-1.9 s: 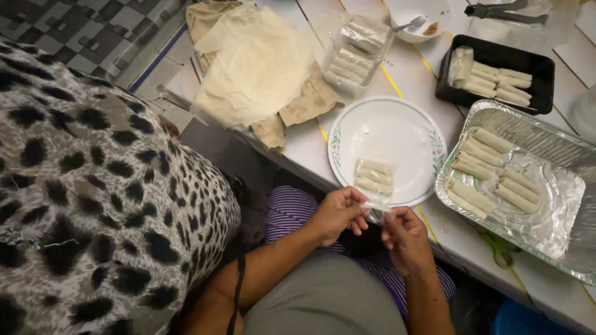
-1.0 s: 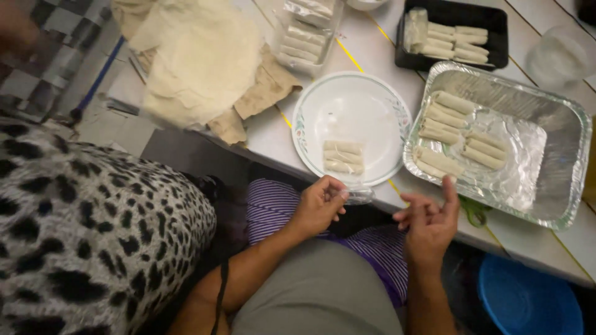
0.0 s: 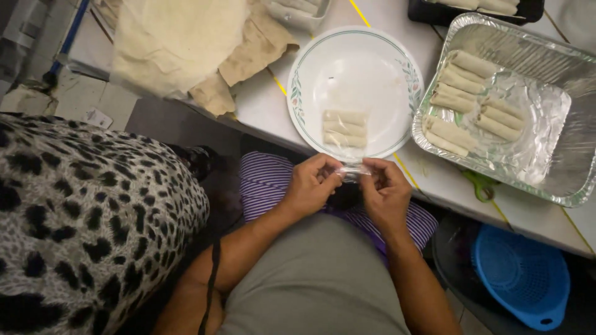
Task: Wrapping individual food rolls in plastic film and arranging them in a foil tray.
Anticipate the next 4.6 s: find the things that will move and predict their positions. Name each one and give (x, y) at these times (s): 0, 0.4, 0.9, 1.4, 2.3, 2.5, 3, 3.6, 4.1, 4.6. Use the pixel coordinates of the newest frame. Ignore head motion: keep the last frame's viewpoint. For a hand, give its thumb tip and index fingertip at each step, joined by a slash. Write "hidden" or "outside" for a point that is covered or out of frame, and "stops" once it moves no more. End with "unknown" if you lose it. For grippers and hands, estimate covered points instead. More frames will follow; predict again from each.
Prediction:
right hand: (364, 174)/(366, 160) (359, 170)/(359, 165) (356, 163)/(354, 161) (358, 162)/(357, 159) (359, 150)/(374, 144) (358, 148)/(372, 146) (364, 154)/(374, 146) (520, 151)/(534, 146) (521, 113)/(527, 94) (507, 108)/(510, 96)

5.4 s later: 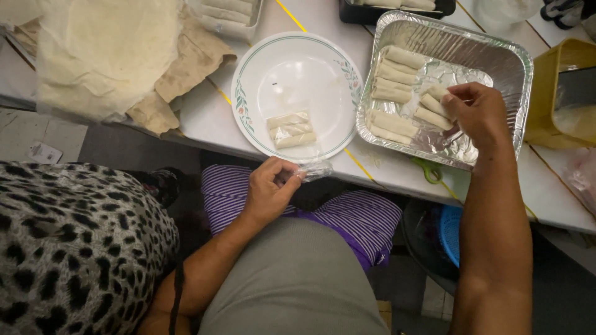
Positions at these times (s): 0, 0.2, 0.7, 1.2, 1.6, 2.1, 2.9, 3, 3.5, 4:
pale spring roll: (441, 95) (462, 83) (368, 183) (327, 180) (322, 178) (320, 170) (312, 167) (311, 166) (317, 167) (308, 164)
right hand: (444, 97)/(446, 94) (466, 82)/(468, 79) (373, 191)/(378, 175) (335, 184)/(341, 172) (327, 179)/(335, 174) (322, 184)/(333, 180) (313, 190)/(322, 179) (312, 189)/(321, 179) (312, 185)/(324, 180) (304, 179)/(321, 174)

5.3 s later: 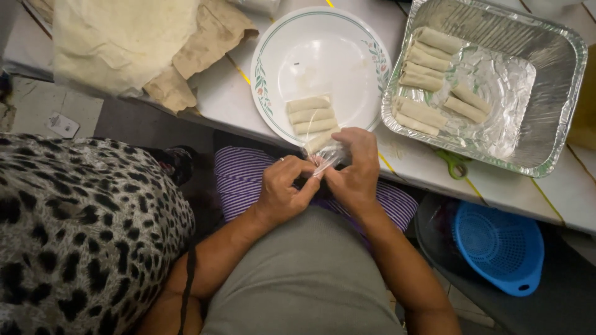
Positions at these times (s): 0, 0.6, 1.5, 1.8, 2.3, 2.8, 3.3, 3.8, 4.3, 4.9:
plump pale spring roll: (471, 99) (471, 99) (471, 99) (471, 99) (471, 99) (471, 99) (469, 101) (474, 98) (479, 108) (479, 108)
right hand: (314, 155)/(335, 137) (311, 148)/(337, 131) (320, 153)/(346, 135) (374, 173)/(397, 158) (497, 102)/(501, 86) (474, 105)/(479, 91) (470, 103)/(473, 101) (480, 103)/(484, 98) (387, 116)/(396, 93) (318, 85)/(316, 84)

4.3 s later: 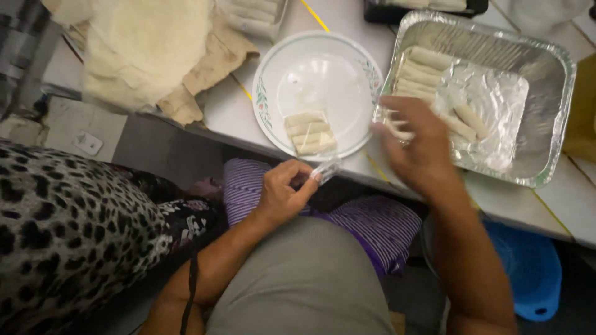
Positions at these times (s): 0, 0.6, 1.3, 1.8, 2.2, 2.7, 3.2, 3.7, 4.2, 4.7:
clear plastic bag of spring rolls: (311, 137) (308, 137) (301, 115) (297, 112) (301, 111) stops
pale spring roll: (316, 147) (314, 148) (306, 125) (301, 123) (306, 121) stops
plump pale spring roll: (471, 121) (471, 121) (471, 121) (471, 121) (471, 121) (471, 121) (468, 113) (468, 114) (506, 104) (357, 176)
left hand: (319, 176)/(313, 177) (313, 174)/(305, 173) (306, 154)/(300, 158) (302, 153)/(297, 154) (306, 153)/(300, 153) stops
right hand: (373, 124)/(380, 102) (314, 99)/(312, 98) (306, 75)/(307, 76) (318, 119)/(314, 100) (324, 136)/(322, 127) (448, 132)/(452, 121) (472, 118)/(479, 111) (472, 120)/(477, 120) (505, 109)/(514, 109) (365, 181)/(363, 172)

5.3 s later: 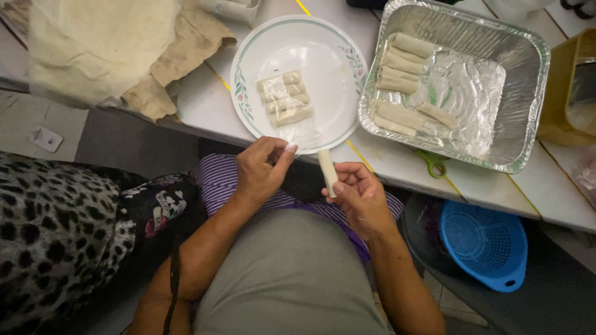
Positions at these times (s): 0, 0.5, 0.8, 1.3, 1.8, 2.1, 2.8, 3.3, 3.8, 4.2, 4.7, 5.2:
plump pale spring roll: (329, 173) (474, 98) (456, 94) stops
slim pale spring roll: (438, 115) (438, 115) (438, 115) (438, 115) (438, 115) (438, 115) (438, 115) (435, 113) (460, 102) (332, 172) (311, 158) (308, 150)
right hand: (336, 185)/(338, 168) (477, 119)/(492, 102) (460, 104)/(469, 89) (463, 105)/(470, 87) (476, 116)/(472, 104) (440, 133)/(448, 116) (505, 119)/(516, 99) (439, 124)/(444, 110) (459, 118)/(466, 110) (338, 181)/(339, 165) (316, 161)/(321, 154) (313, 153)/(320, 151)

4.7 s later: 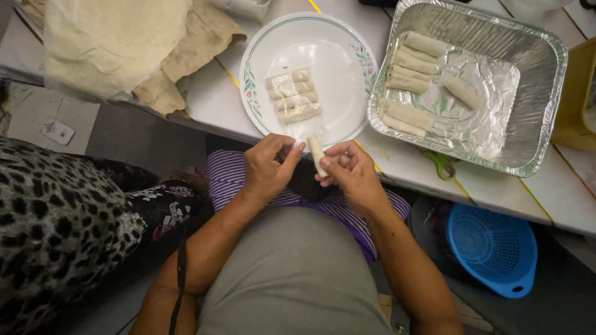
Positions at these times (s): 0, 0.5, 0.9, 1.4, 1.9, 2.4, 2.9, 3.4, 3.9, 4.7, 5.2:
slim pale spring roll: (318, 156) (315, 148) (314, 140) (309, 139) (307, 138) (323, 147) (312, 136) (311, 129) (308, 128) (300, 123) (301, 123)
right hand: (323, 160)/(328, 153) (319, 152)/(326, 150) (320, 151)/(327, 147) (308, 159)/(317, 139) (306, 158)/(312, 142) (324, 164)/(332, 153) (310, 152)/(319, 144) (303, 149)/(311, 144) (302, 146)/(316, 132) (293, 130)/(314, 110) (304, 126)/(327, 106)

